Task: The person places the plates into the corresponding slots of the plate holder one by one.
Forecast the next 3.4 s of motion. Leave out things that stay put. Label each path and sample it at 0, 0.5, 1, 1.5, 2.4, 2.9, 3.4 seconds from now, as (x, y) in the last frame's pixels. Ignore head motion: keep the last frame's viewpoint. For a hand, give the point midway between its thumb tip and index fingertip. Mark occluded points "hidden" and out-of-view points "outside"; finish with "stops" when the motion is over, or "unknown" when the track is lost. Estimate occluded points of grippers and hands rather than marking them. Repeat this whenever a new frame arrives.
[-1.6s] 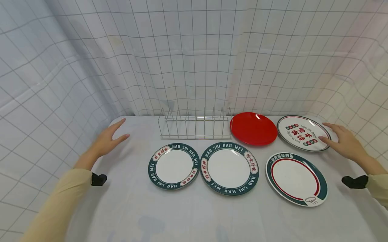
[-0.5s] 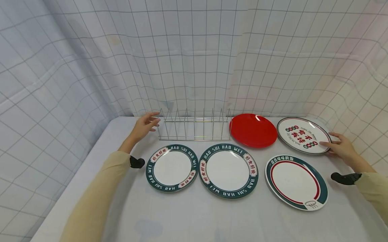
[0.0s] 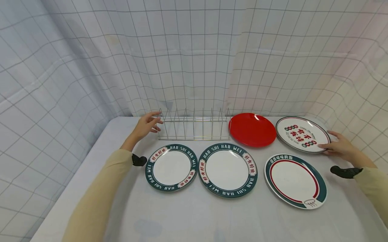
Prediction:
white plate with red characters: (303, 134) (303, 135) (305, 133) (310, 133) (307, 125) (289, 125) (267, 119)
right hand: (318, 139) (314, 139) (320, 130) (325, 129) (323, 123) (305, 121) (282, 113)

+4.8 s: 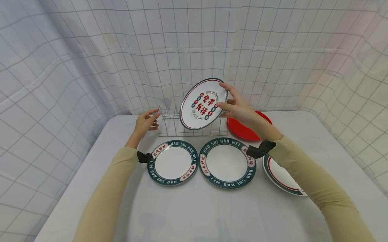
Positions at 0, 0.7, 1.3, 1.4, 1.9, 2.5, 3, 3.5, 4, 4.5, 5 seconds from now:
white plate with red characters: (204, 104) (184, 104) (180, 105) (178, 104) (172, 104) (170, 110) stops
right hand: (212, 94) (188, 93) (179, 94) (178, 93) (165, 92) (157, 94) (157, 97) (158, 97) (168, 97) (196, 93) (226, 101)

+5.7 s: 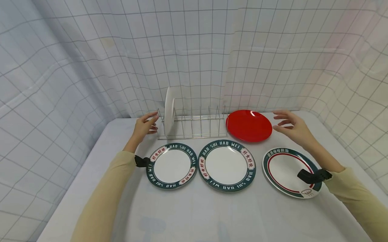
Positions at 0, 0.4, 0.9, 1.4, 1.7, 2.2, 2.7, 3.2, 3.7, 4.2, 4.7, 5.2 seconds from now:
teal-rimmed plate with red ring: (292, 173) (292, 173) (292, 173) (292, 173) (292, 173) (292, 173) (293, 173) (295, 173) (295, 167) (291, 153) (278, 141) (260, 133)
right hand: (267, 120) (285, 133) (297, 149) (298, 158) (297, 161) (296, 163) (296, 165) (298, 160) (301, 153) (299, 142) (289, 132) (270, 123)

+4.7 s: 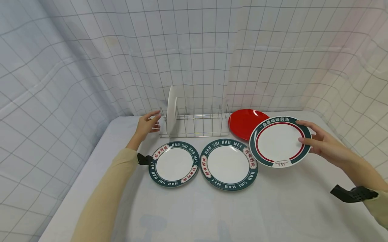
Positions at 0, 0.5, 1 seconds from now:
teal-rimmed plate with red ring: (281, 142) (263, 133) (245, 124)
right hand: (292, 132) (273, 123) (253, 115)

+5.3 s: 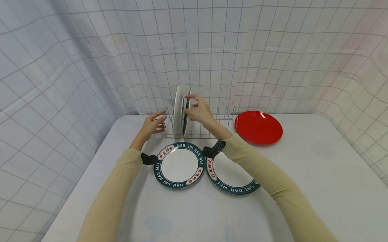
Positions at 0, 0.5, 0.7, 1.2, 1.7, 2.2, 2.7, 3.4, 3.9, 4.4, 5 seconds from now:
right hand: (179, 104) (179, 103) (178, 103) (179, 104) (190, 102) (206, 105) (225, 121) (246, 142) (249, 151) (246, 159) (244, 159)

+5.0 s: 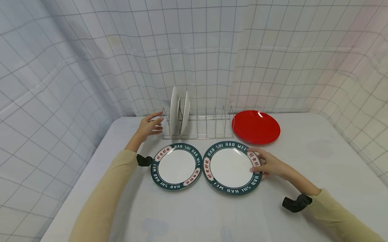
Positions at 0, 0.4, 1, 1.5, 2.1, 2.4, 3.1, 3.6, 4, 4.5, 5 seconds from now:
large teal-rimmed lettered plate: (232, 168) (234, 169) (237, 170) (236, 170) (237, 168) (241, 167) (243, 156) (238, 140) (230, 131) (218, 120) (209, 115)
right hand: (241, 159) (242, 160) (245, 161) (246, 159) (249, 154) (253, 154) (257, 145) (252, 132) (243, 123) (228, 113) (214, 109)

